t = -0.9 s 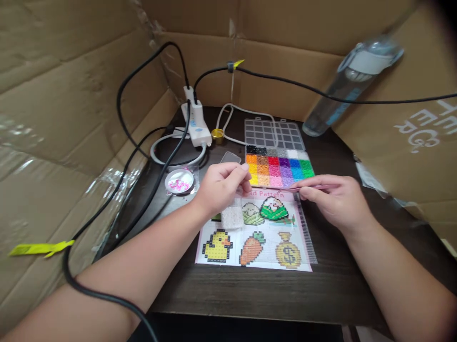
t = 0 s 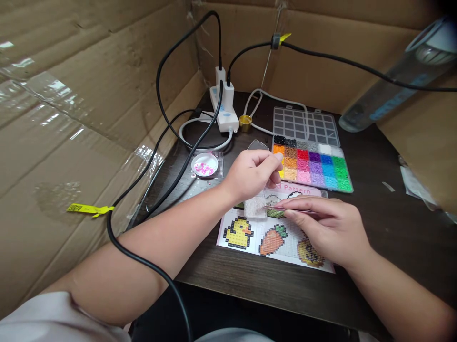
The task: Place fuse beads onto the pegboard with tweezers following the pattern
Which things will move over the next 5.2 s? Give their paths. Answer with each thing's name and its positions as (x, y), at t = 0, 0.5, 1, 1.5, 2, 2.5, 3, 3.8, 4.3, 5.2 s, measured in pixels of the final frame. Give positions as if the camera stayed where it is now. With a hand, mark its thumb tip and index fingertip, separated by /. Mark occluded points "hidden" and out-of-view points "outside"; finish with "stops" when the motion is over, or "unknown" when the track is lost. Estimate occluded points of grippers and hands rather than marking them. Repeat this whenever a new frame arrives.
pink tweezers: (298, 210) (296, 211) (342, 186) (344, 184) (344, 193) (344, 192) (345, 192) (340, 183) (333, 186) (334, 185)
right hand: (287, 211)/(279, 210) (286, 211)/(279, 210) (335, 188)/(334, 182) (335, 185)/(331, 182) (332, 198)/(325, 195) (331, 199)/(325, 196) (331, 199)/(325, 196) (328, 186)/(323, 183) (323, 189)/(319, 187) (324, 189)/(319, 187)

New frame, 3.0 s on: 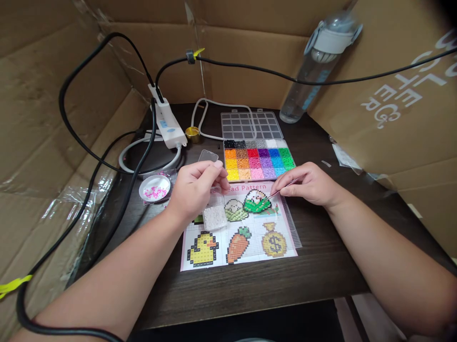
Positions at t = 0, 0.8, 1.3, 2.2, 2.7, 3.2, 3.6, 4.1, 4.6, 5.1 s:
pink tweezers: (287, 185) (283, 177) (279, 181) (279, 181) (279, 181) (280, 180) (280, 180) (279, 181) (274, 189) (247, 217)
right hand: (278, 194)/(274, 192) (274, 183)/(271, 180) (271, 186)/(269, 185) (272, 186)/(269, 185) (272, 186)/(269, 186) (272, 185)/(269, 184) (271, 185)/(268, 185) (271, 186)/(267, 185) (268, 191)/(265, 186) (240, 220)/(230, 222)

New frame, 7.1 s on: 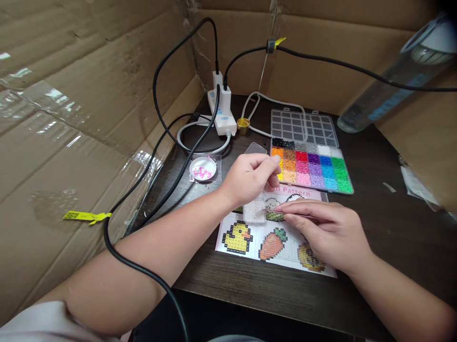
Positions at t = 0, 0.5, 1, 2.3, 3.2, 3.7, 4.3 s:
pink tweezers: (296, 214) (317, 203) (341, 187) (343, 196) (338, 186) stops
right hand: (287, 215)/(279, 214) (308, 206)/(304, 203) (328, 189)/(322, 186) (337, 202)/(329, 197) (330, 189)/(324, 186) (326, 193)/(321, 190) (326, 193)/(321, 190)

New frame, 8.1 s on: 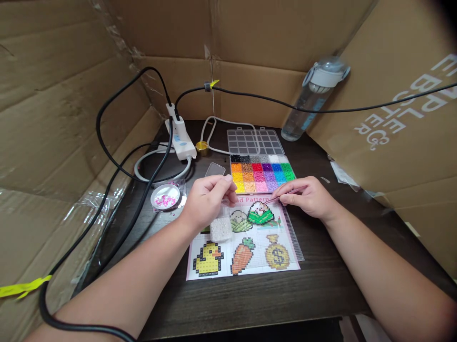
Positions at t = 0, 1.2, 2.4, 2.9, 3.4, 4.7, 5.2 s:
pink tweezers: (286, 193) (286, 193) (286, 193) (285, 194) (285, 193) (285, 191) (298, 183)
right hand: (278, 199)/(275, 198) (278, 199)/(275, 198) (278, 200)/(275, 199) (278, 200)/(275, 198) (278, 198)/(275, 197) (277, 196)/(273, 194) (291, 183)/(287, 181)

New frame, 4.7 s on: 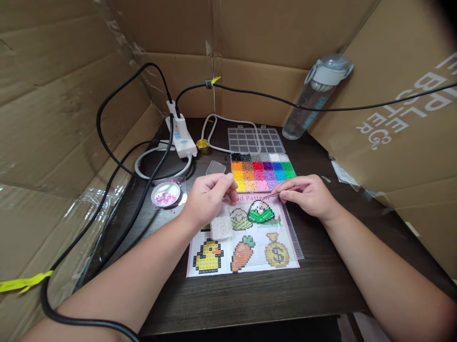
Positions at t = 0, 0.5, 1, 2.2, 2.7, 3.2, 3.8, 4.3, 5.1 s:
pink tweezers: (286, 190) (299, 182) (323, 184) (291, 179) (290, 180) (287, 183) (299, 174) (299, 174) hidden
right hand: (277, 194)/(274, 193) (291, 182)/(288, 180) (316, 185)/(322, 188) (290, 178)/(282, 172) (290, 184)/(283, 176) (278, 184)/(274, 181) (291, 172)/(288, 167) (290, 172)/(289, 166) unknown

